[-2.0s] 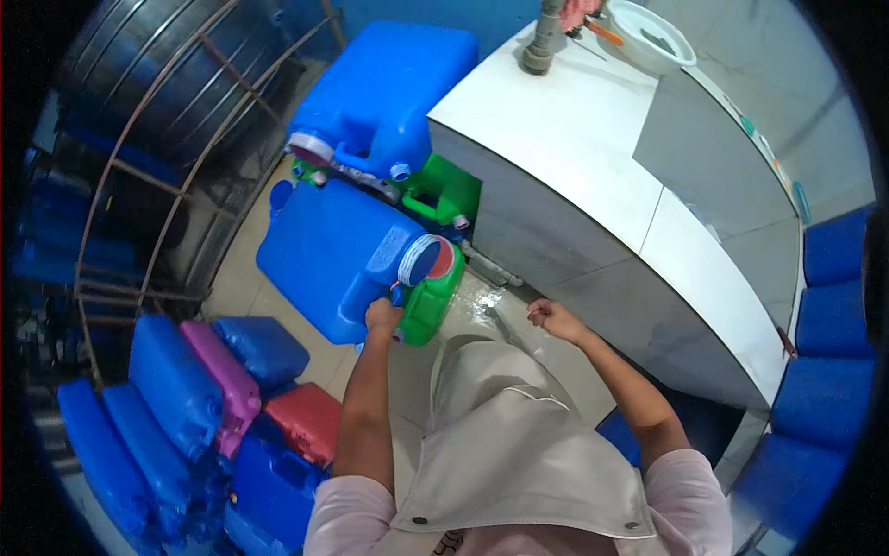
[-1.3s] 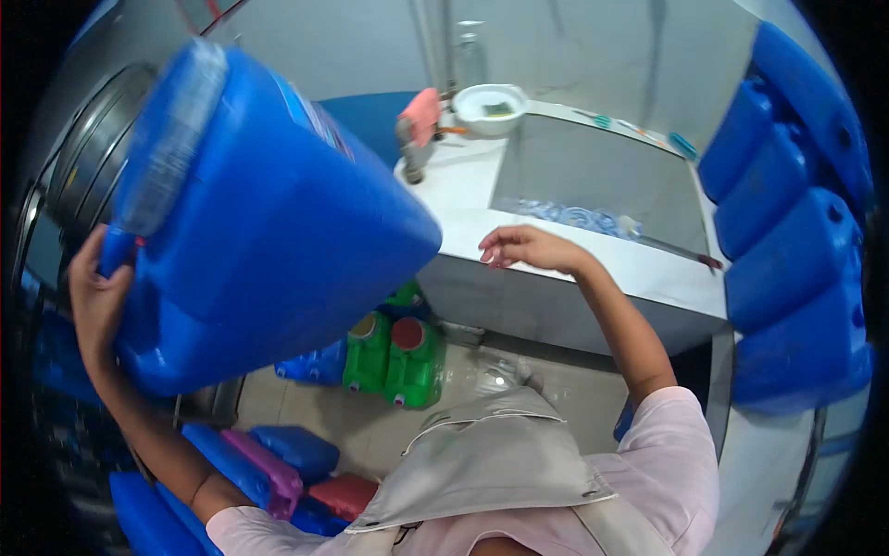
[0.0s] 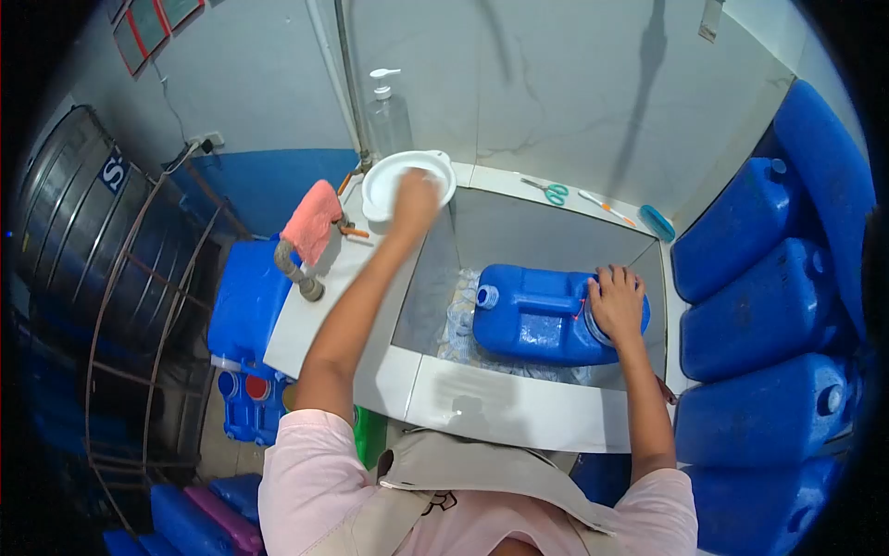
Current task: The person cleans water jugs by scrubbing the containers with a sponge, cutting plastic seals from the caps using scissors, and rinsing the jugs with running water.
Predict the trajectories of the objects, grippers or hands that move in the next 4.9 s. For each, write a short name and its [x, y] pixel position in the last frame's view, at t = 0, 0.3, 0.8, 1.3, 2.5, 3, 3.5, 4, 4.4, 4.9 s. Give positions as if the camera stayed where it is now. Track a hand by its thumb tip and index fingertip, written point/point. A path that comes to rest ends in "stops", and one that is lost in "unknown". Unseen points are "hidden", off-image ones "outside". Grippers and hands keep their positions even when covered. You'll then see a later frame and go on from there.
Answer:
blue water jug: [549, 316] [531, 312] [520, 325] [525, 317] [513, 284] [515, 290] [564, 293] [545, 292] [517, 294] [504, 282]
yellow-green sponge: [417, 195] [417, 195] [417, 195] [417, 195] [417, 195] [492, 179] [602, 243] [580, 235] [567, 235] [490, 305]
small blue cap: [486, 296] [486, 296] [486, 296] [458, 296] [444, 237] [445, 261] [521, 281] [500, 271] [477, 290] [457, 306]
large blue cap: [611, 317] [590, 318] [577, 333] [581, 290] hidden [565, 264] [620, 276] [597, 274] [524, 233] [477, 221]
orange valve handle: [344, 182] [356, 167] [349, 163] [345, 171] stops
left hand: [440, 182]/[430, 178] [359, 169]/[355, 176] [357, 158]/[341, 156] [519, 308]/[509, 292] [520, 283]/[508, 266] [528, 285]/[509, 275] [590, 295]/[565, 282] [561, 290]/[534, 280] [502, 271]/[476, 278] [466, 254]/[453, 273]
right hand: [595, 283]/[604, 271] [573, 284]/[585, 274] [567, 301]/[578, 296] [563, 227]/[569, 234] [443, 171]/[451, 181] [503, 190]/[493, 168] [607, 255]/[607, 240] [573, 241]/[577, 243] [559, 247]/[567, 233] [497, 314]/[495, 297]

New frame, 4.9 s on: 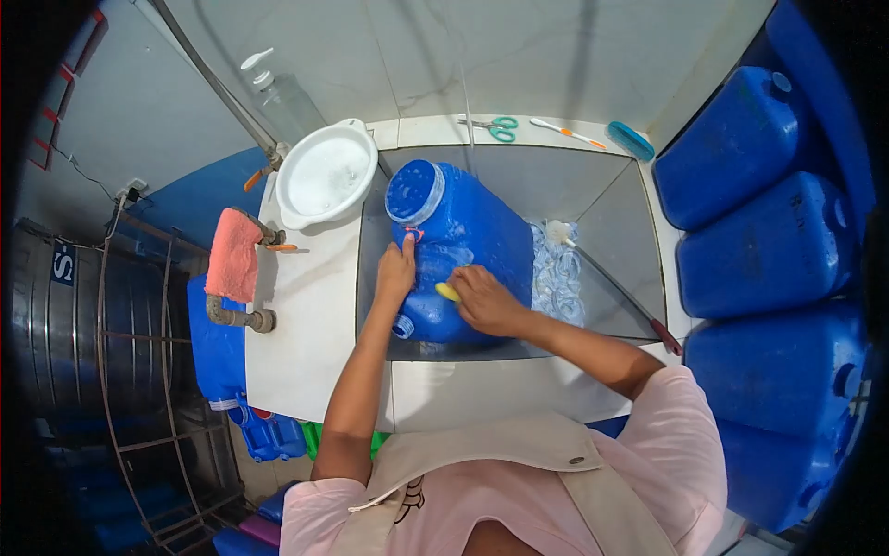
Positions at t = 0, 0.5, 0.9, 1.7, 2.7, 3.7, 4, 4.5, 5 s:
blue water jug: [461, 253] [466, 256] [465, 260] [465, 261] [491, 261] [535, 261] [528, 263] [507, 262] [494, 264]
yellow-green sponge: [449, 291] [443, 252] [442, 252] [498, 290] [505, 180] [563, 176] [548, 181] [523, 193] [497, 184]
small blue cap: [401, 327] [400, 326] [398, 334] [398, 333] hidden [552, 160] [553, 167] [527, 224] [455, 191]
large blue cap: [413, 190] [404, 194] [395, 205] [394, 204] [495, 243] [466, 295] [450, 289] [415, 286] [413, 309]
left hand: [409, 235]/[402, 256] [404, 230]/[398, 252] [396, 241]/[392, 264] [395, 242]/[396, 264] [448, 263]/[437, 271] [525, 225]/[518, 200] [523, 223]/[509, 204] [488, 265]/[476, 239] [441, 237]/[433, 230]
right hand: [459, 301]/[452, 283] [452, 258]/[443, 247] [451, 259]/[444, 246] [486, 302]/[497, 283] [521, 181]/[509, 179] [573, 183]/[577, 172] [551, 192]/[555, 178] [533, 185]/[516, 180] [514, 197]/[507, 190]

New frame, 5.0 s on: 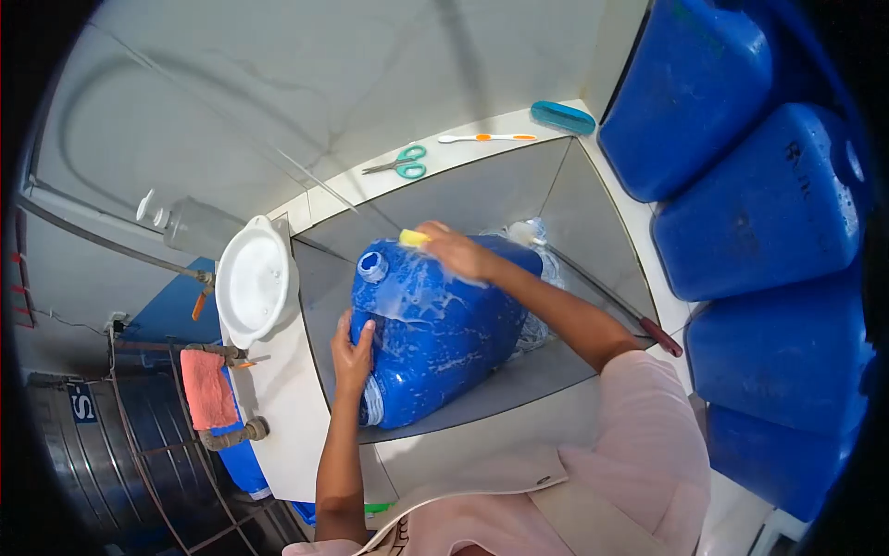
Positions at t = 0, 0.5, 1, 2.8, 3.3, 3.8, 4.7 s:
blue water jug: [438, 327] [431, 325] [418, 328] [419, 347] [402, 329] [427, 284] [414, 304]
yellow-green sponge: [414, 239] [392, 262] [378, 286] [262, 273] stops
small blue cap: [371, 264] [329, 268] [325, 266] hidden [402, 392] [318, 284] hidden
large blue cap: [368, 402] [371, 401] [395, 386] [405, 257] [339, 254] [450, 195] [418, 202]
left hand: [371, 322]/[364, 312] [338, 307]/[346, 317] [341, 299]/[344, 298] [391, 343]/[372, 332] [369, 311]/[367, 315] [391, 246]/[372, 227] [381, 275]/[369, 266]
right hand: [437, 246]/[429, 239] [396, 285]/[396, 258] [376, 299]/[365, 292] [290, 225]/[291, 226] [336, 194]/[334, 200] [334, 198]/[333, 207] [328, 198]/[323, 204]

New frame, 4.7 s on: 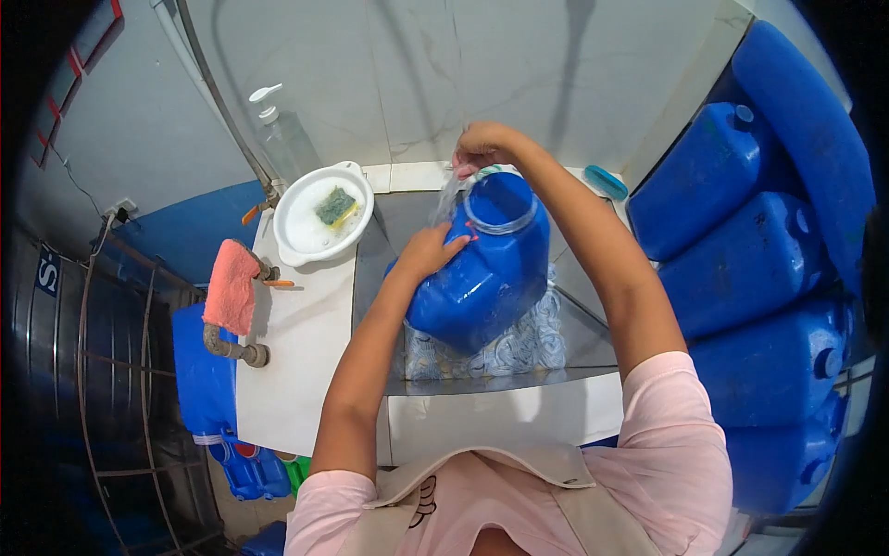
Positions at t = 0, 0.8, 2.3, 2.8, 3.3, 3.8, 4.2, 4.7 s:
blue water jug: [479, 271] [464, 285] [530, 316] [527, 332] [557, 350] [566, 349] [567, 353] [558, 340]
teal-handled scissors: [483, 171] [483, 171] [483, 173] [469, 233] [530, 284] [564, 306] [580, 305] [500, 383]
small blue cap: hidden hidden hidden hidden [503, 362] [524, 365] [508, 346] [453, 321]
large blue cap: [500, 200] [453, 215] hidden hidden [636, 346] stops
clear plastic cap seal: hidden hidden hidden hidden [503, 362] [525, 364] [509, 345] [455, 321]
left hand: [465, 238]/[451, 232] [430, 266]/[419, 253] [565, 368]/[575, 336] [499, 375]/[493, 350] [492, 375]/[486, 344] [531, 377]/[523, 354] [524, 350]/[501, 335] [460, 333]/[450, 303]
right hand: [459, 162]/[451, 166] [459, 166]/[456, 170] [495, 181]/[491, 173] [468, 233]/[477, 233] [529, 298]/[539, 289] [561, 317]/[572, 310] [571, 314]/[579, 312] [503, 372]/[499, 400]

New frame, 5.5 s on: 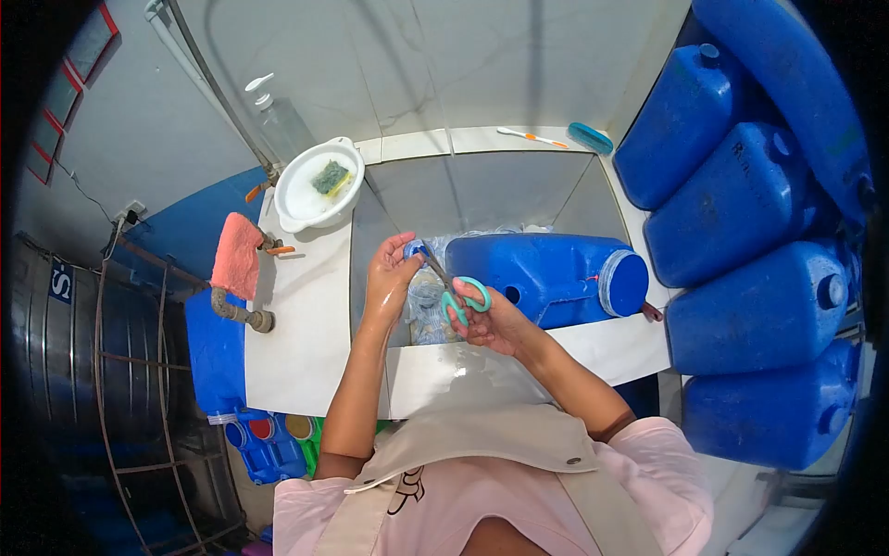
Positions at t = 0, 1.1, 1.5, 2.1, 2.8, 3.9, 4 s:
teal-handled scissors: [453, 289] [473, 307] [463, 307] [471, 308] [467, 305] [464, 262] [449, 262]
small blue cap: hidden [409, 257] [427, 263] [432, 265] [433, 259] [442, 271] [441, 274]
clear plastic cap seal: hidden [407, 254] [424, 260] [430, 262] [430, 256] [441, 271] [439, 273]
right hand: [457, 279]/[456, 314] [480, 300]/[473, 335] [472, 294]/[464, 326] [477, 300]/[471, 337] [475, 293]/[464, 330] [460, 279]/[471, 263] [459, 278]/[464, 257]

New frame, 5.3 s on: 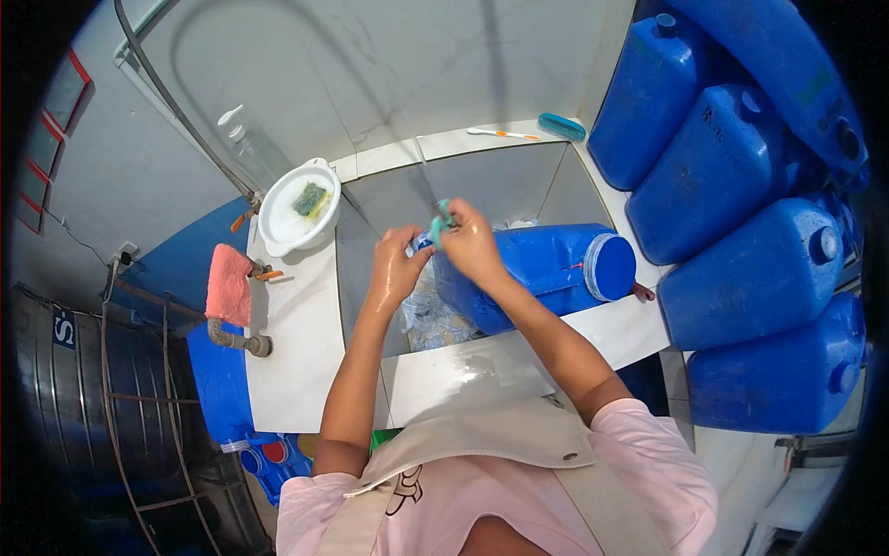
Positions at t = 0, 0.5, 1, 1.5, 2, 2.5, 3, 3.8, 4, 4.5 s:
blue water jug: [535, 274] [535, 274] [535, 274] [535, 274] [535, 274] [484, 295] [410, 317] [422, 308] stops
teal-handled scissors: [440, 222] [471, 182] [466, 170] [481, 165] [525, 163] [582, 234] [471, 292] [508, 300] [438, 273] [498, 289]
small blue cap: [420, 243] [419, 229] [420, 223] [414, 230] [339, 282] [303, 324] stops
large blue cap: [611, 267] [611, 267] [611, 267] [611, 267] [611, 267] [553, 286] [452, 321] [463, 314] stops
clear plastic cap seal: [424, 240] [441, 209] [439, 198] [449, 212] [521, 199] hidden hidden hidden hidden hidden
left hand: [431, 250]/[419, 239] [426, 232]/[415, 231] [430, 235]/[421, 229] [405, 223]/[407, 230] [345, 269]/[341, 273] [378, 275]/[371, 265] [442, 303]/[435, 286] [454, 297]/[430, 307] [468, 329]/[452, 344] [474, 292]/[440, 271]
right hand: [438, 229]/[442, 223] [455, 192]/[461, 188] [455, 181]/[460, 173] [470, 182]/[473, 178] [524, 173]/[535, 170] [573, 238]/[577, 234] [449, 294]/[460, 271] [500, 293]/[498, 272] [435, 264]/[442, 256] [480, 293]/[490, 271]

